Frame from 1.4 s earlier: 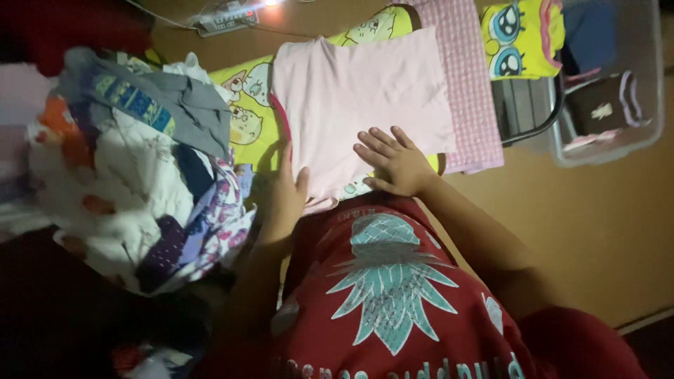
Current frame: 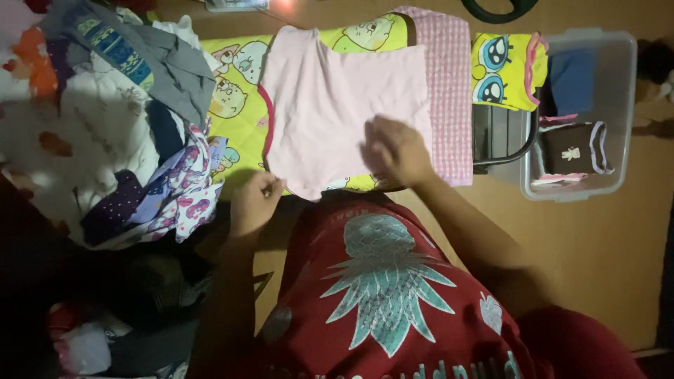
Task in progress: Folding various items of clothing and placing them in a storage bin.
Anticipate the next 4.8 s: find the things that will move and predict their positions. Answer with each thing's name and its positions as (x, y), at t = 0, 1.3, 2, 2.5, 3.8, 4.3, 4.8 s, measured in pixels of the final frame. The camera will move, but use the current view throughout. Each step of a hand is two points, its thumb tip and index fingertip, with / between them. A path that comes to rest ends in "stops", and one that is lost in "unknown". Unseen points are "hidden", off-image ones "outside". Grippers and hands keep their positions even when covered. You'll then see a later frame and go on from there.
light pink long-sleeve shirt with dark pink trim: (345, 111) (348, 109) (348, 108) (353, 109) (351, 102) (354, 102) (358, 100)
left hand: (285, 184)/(276, 188) (321, 133)/(316, 97) (299, 190)/(314, 171) (292, 175)/(300, 164) (299, 143)/(307, 136) (312, 141)/(306, 140) (322, 124)/(316, 119)
right hand: (375, 139)/(375, 137) (359, 130)/(363, 98) (378, 169)/(368, 150) (419, 162)/(410, 152) (419, 127)/(425, 119) (329, 206)/(316, 178) (328, 194)/(324, 178)

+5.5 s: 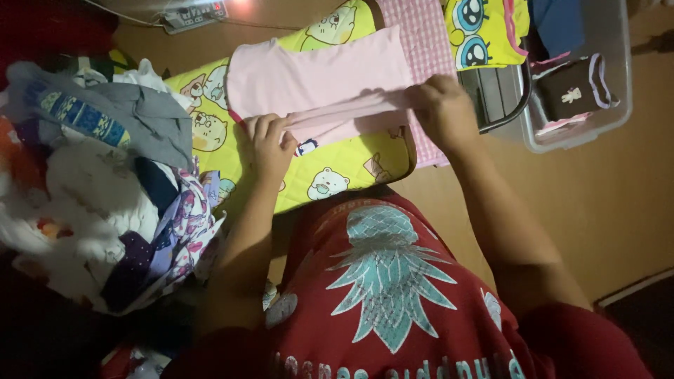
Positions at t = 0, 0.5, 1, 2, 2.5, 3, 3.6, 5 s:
light pink long-sleeve shirt with dark pink trim: (321, 89) (320, 91) (317, 93) (318, 93) (322, 95) (320, 95) (322, 94) (319, 119)
left hand: (286, 132)/(285, 122) (277, 128)/(275, 127) (276, 137)/(276, 130) (270, 131)/(266, 123) (267, 128)/(259, 127) (313, 138)/(317, 111) (265, 104)/(239, 75) (268, 148)/(254, 131)
right hand: (419, 107)/(410, 92) (408, 115)/(402, 103) (399, 121)/(414, 94) (412, 103)/(414, 90) (368, 134)/(360, 104) (343, 149)/(333, 118) (397, 67)/(393, 51) (387, 108)/(379, 82)

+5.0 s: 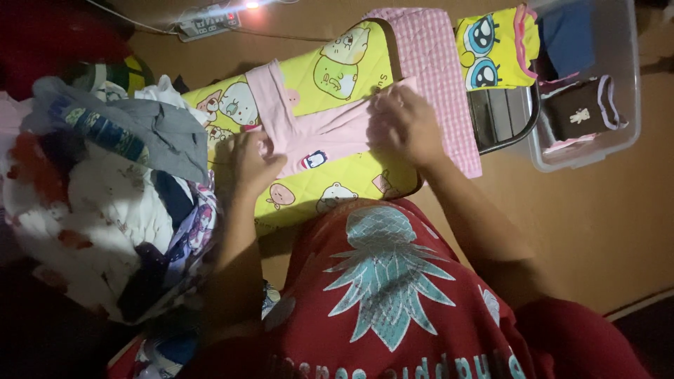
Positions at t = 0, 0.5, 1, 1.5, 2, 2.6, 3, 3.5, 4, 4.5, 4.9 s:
light pink long-sleeve shirt with dark pink trim: (329, 132) (335, 130) (349, 125) (337, 131) (342, 131) (340, 135) (343, 131) (340, 135) (340, 138) (341, 133) (343, 132)
left hand: (278, 159)/(266, 142) (275, 86)/(272, 79) (333, 149)/(336, 138) (319, 156)/(316, 154) (305, 145)/(297, 140) (286, 133)/(281, 122) (280, 124)/(276, 124) (286, 158)/(291, 151) (285, 166)/(284, 150) (286, 119)/(283, 119) (294, 129)/(287, 127)
right hand: (394, 121)/(387, 96) (377, 137)/(377, 105) (366, 107)/(337, 122) (394, 94)/(381, 95) (401, 99)/(404, 93) (403, 90)/(414, 88) (411, 77)/(417, 82) (376, 131)/(390, 97) (371, 141)/(376, 108) (391, 87)/(385, 75) (391, 92)/(394, 83)

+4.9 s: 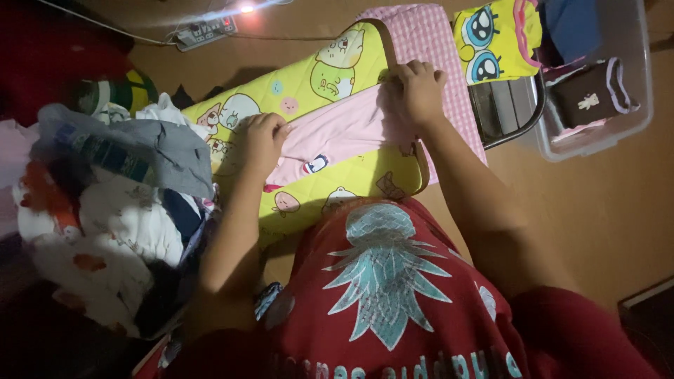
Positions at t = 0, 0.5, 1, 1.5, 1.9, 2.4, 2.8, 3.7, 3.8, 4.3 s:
light pink long-sleeve shirt with dark pink trim: (339, 128) (338, 132) (353, 119) (369, 114) (364, 114) (367, 119) (336, 157) (354, 149) stops
left hand: (290, 128)/(282, 127) (290, 155)/(267, 143) (304, 135)/(305, 134) (332, 106)/(341, 97) (359, 132)/(355, 114) (346, 124)/(334, 108) (330, 184)/(320, 189) (327, 141)/(329, 142) (327, 137)/(329, 139) (326, 133)/(325, 132)
right hand: (387, 86)/(389, 77) (359, 141)/(360, 106) (339, 149)/(329, 123) (396, 99)/(396, 91) (396, 106)/(395, 97) (394, 137)/(409, 120) (357, 120)/(352, 110) (379, 140)/(375, 146) (381, 135)/(377, 143) (393, 132)/(391, 135)

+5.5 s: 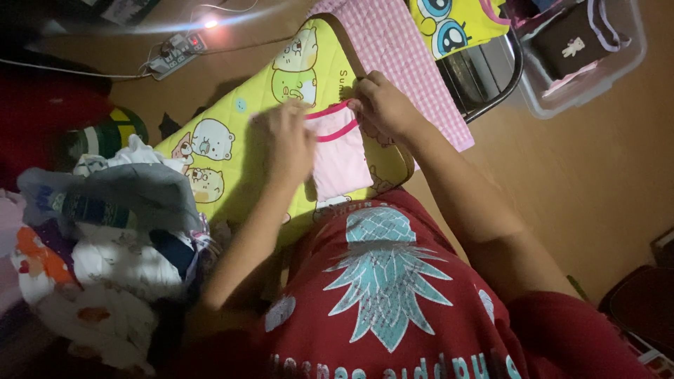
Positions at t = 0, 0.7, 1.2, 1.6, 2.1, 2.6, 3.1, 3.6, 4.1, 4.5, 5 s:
light pink long-sleeve shirt with dark pink trim: (337, 149) (332, 155) (335, 162) (346, 161) (398, 130) (496, 48) outside outside outside (416, 38) (416, 38)
left hand: (316, 129)/(309, 108) (362, 183)/(359, 143) (347, 175)/(319, 123) (336, 182)/(298, 158) (370, 143)/(360, 124) (444, 61)/(447, 25) (446, 19)/outside (455, 62)/(460, 13) (470, 77)/(449, 23) (313, 146)/(290, 134) (250, 233)/(232, 225)
right hand: (350, 104)/(356, 90) (356, 102)/(354, 85) (347, 147)/(349, 106) (381, 133)/(385, 130) (396, 129)/(392, 130) (488, 71)/(482, 54) (514, 23)/(498, 34) (519, 9)/(520, 6) (517, 13)/outside (368, 73)/(366, 57) (251, 203)/(241, 197)

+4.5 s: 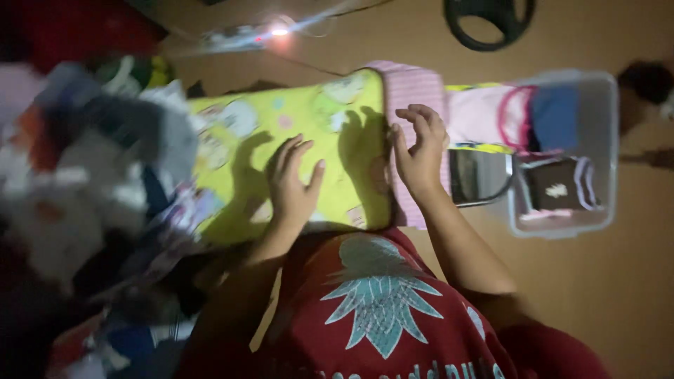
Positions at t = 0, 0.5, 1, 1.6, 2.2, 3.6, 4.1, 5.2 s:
gray shirt with blue patterned print: (132, 126) (132, 126) (211, 82) (271, 62) (304, 120) (331, 127) (359, 114) (307, 152)
left hand: (321, 164)/(308, 143) (223, 216)/(209, 200) (212, 206)/(207, 192) (235, 194)/(219, 162) (333, 171)/(296, 125) (302, 150)/(289, 130) (346, 155)/(324, 131) (256, 141)/(238, 126)
right hand: (397, 127)/(401, 114) (237, 188)/(230, 178) (242, 127)/(246, 105) (368, 65)/(352, 56) (362, 108)/(346, 100) (397, 114)/(394, 125) (359, 176)/(387, 137) (371, 141)/(395, 114)

